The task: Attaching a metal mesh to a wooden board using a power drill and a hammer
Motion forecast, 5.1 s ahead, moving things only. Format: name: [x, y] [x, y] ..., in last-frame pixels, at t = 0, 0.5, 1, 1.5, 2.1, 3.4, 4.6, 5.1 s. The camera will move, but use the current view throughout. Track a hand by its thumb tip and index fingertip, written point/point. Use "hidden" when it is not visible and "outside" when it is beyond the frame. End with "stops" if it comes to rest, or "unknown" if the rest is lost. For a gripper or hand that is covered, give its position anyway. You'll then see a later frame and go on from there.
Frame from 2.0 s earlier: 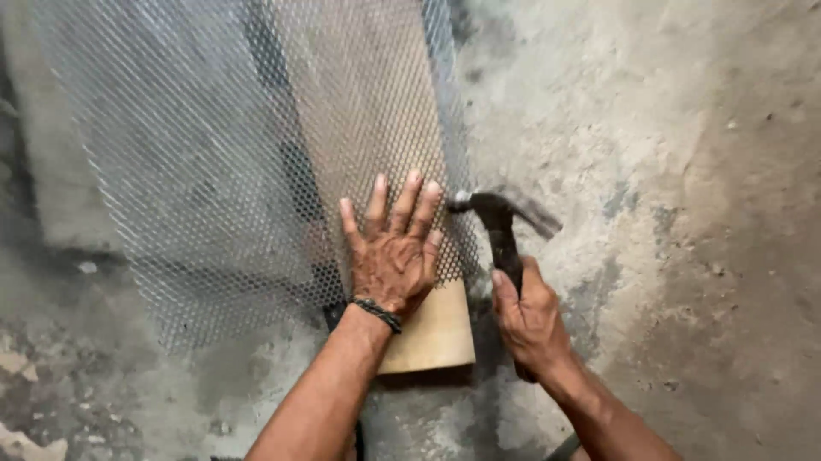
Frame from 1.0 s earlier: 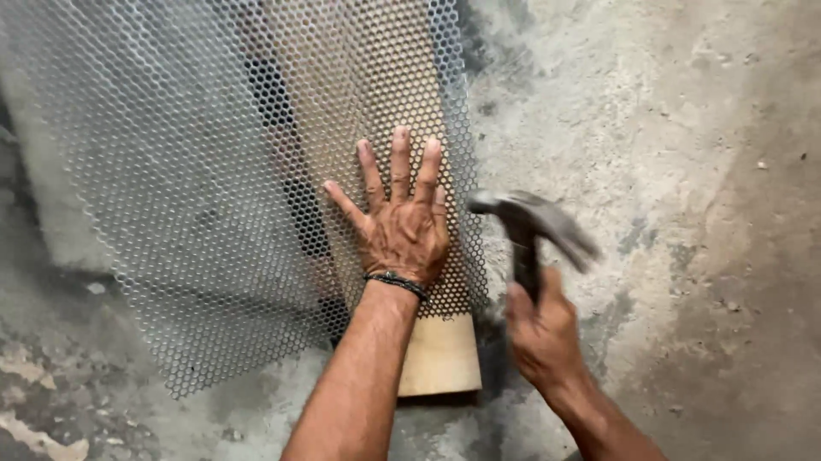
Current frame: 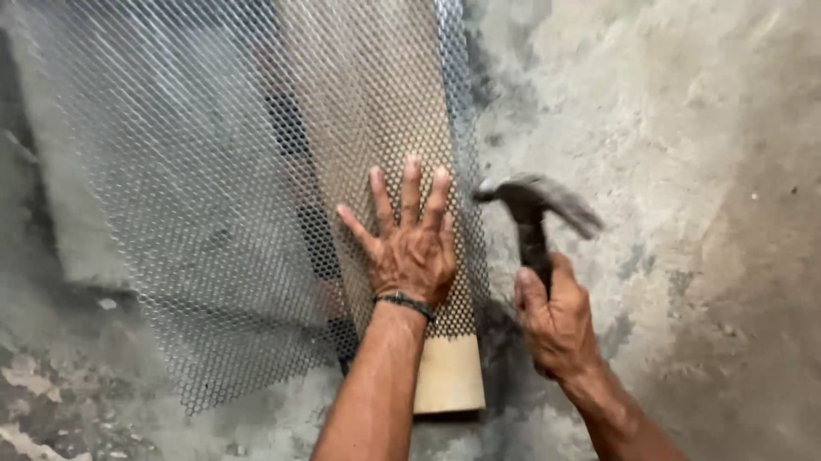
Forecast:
claw hammer: [532, 237] [517, 217] [519, 207] [517, 217] [520, 193] [518, 156] hidden hidden
left hand: [448, 222]/[439, 174] [448, 218]/[446, 172] [448, 217]/[445, 172] [448, 216]/[437, 167] [429, 152]/[429, 98] [436, 170]/[432, 106] unknown
right hand: [524, 273]/[524, 275] [511, 254]/[516, 244] [509, 232]/[509, 235] [513, 233]/[510, 256] [520, 229]/[509, 229] [512, 193]/[508, 191] outside unknown

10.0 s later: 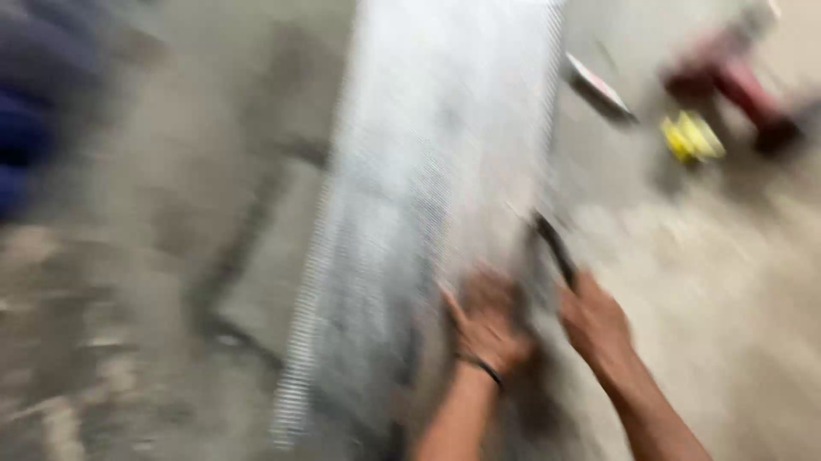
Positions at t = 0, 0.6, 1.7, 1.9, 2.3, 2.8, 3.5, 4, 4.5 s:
claw hammer: [558, 251] [550, 279] [553, 444] [565, 450] outside outside outside outside outside
left hand: [529, 336]/[506, 274] [509, 308]/[495, 275] [510, 340]/[498, 285] [509, 354]/[505, 305] [503, 384]/[504, 337] [503, 381]/[508, 339] [467, 455]/[517, 459] [479, 455]/[519, 449] [487, 453]/[521, 450]
right hand: [573, 295]/[576, 282] [454, 311]/[450, 283] outside outside outside outside outside outside outside

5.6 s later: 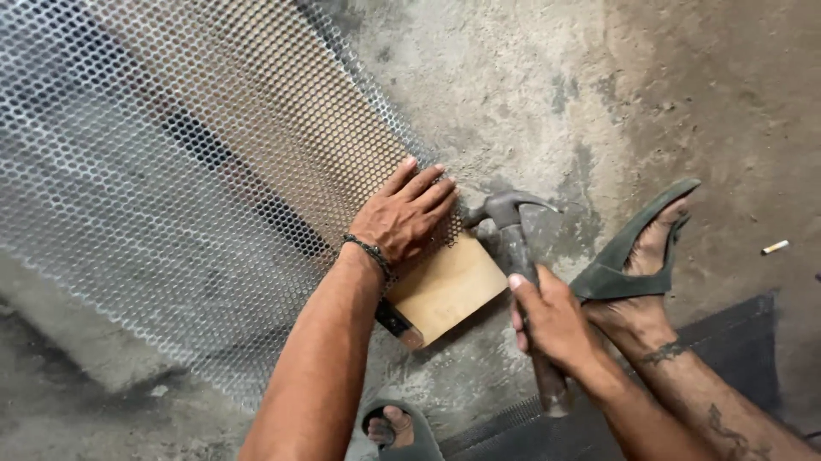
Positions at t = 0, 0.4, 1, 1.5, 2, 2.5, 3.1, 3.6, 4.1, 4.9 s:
claw hammer: [523, 271] [521, 278] [518, 271] [513, 255] [508, 241] [504, 220] [498, 241] [501, 257] [508, 229] [491, 184]
left hand: [430, 224]/[454, 193] [434, 225]/[454, 194] [408, 164]/[377, 122] [408, 165]/[377, 121] [409, 166]/[381, 123] [411, 166]/[382, 123] [395, 157]/[381, 115] [402, 156]/[378, 115] [406, 154]/[378, 114] [399, 156]/[379, 114]
right hand: [519, 278]/[514, 302] [520, 278]/[511, 302] [514, 277]/[508, 297] [506, 264]/[501, 279] [500, 245]/[495, 261] [495, 226]/[490, 245] [478, 263]/[493, 249] [504, 286]/[499, 275] [502, 244]/[497, 257] [483, 197]/[481, 216]

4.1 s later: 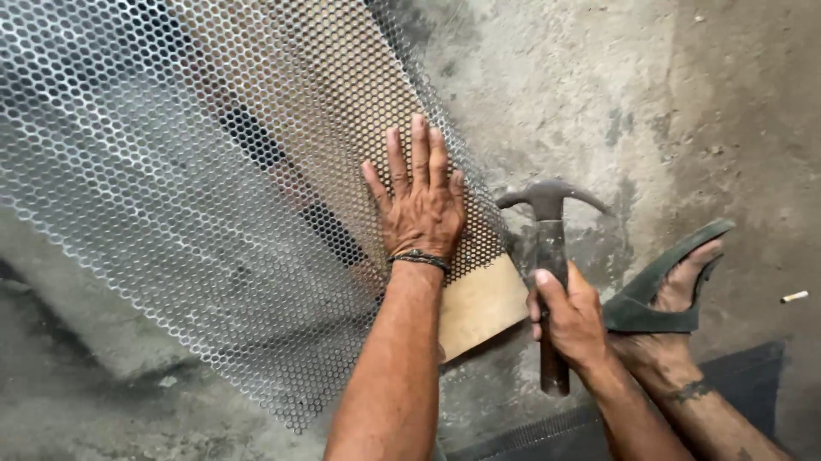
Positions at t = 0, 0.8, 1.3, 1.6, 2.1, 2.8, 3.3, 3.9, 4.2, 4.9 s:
claw hammer: [552, 259] [545, 214] [537, 171] [544, 146] [521, 128] [503, 84] [486, 51] outside outside outside
right hand: [544, 274]/[536, 285] [535, 226]/[530, 244] [526, 190]/[520, 205] [524, 169]/[518, 193] [508, 150]/[500, 164] [487, 106]/[482, 126] [476, 68]/[475, 93] [446, 4]/[448, 36] outside/[435, 22] outside

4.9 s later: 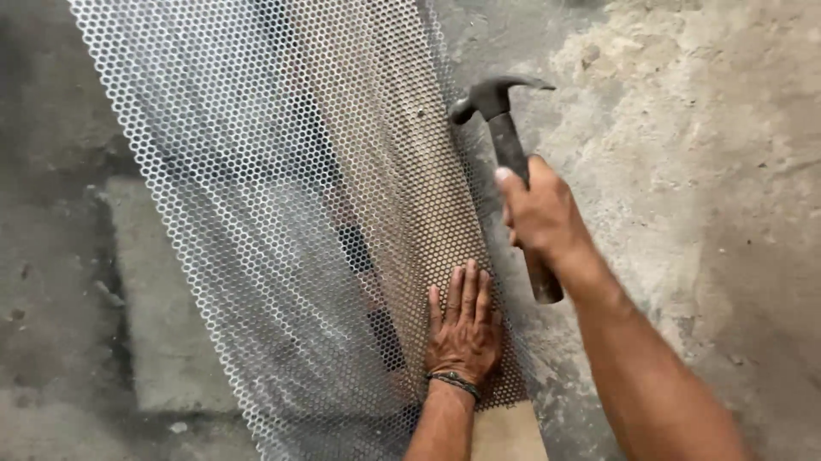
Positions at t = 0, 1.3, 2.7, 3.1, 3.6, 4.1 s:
claw hammer: [512, 161] [513, 210] [534, 269] [554, 323] [617, 278] [691, 225]
left hand: [497, 314]/[484, 273] [497, 302]/[468, 260] [479, 299]/[465, 263] [482, 297]/[466, 263] [478, 284]/[468, 254] [486, 313]/[468, 260]
right hand: [505, 174]/[505, 187] [514, 246]/[537, 237] [540, 309]/[561, 299] [574, 358]/[583, 339] unknown

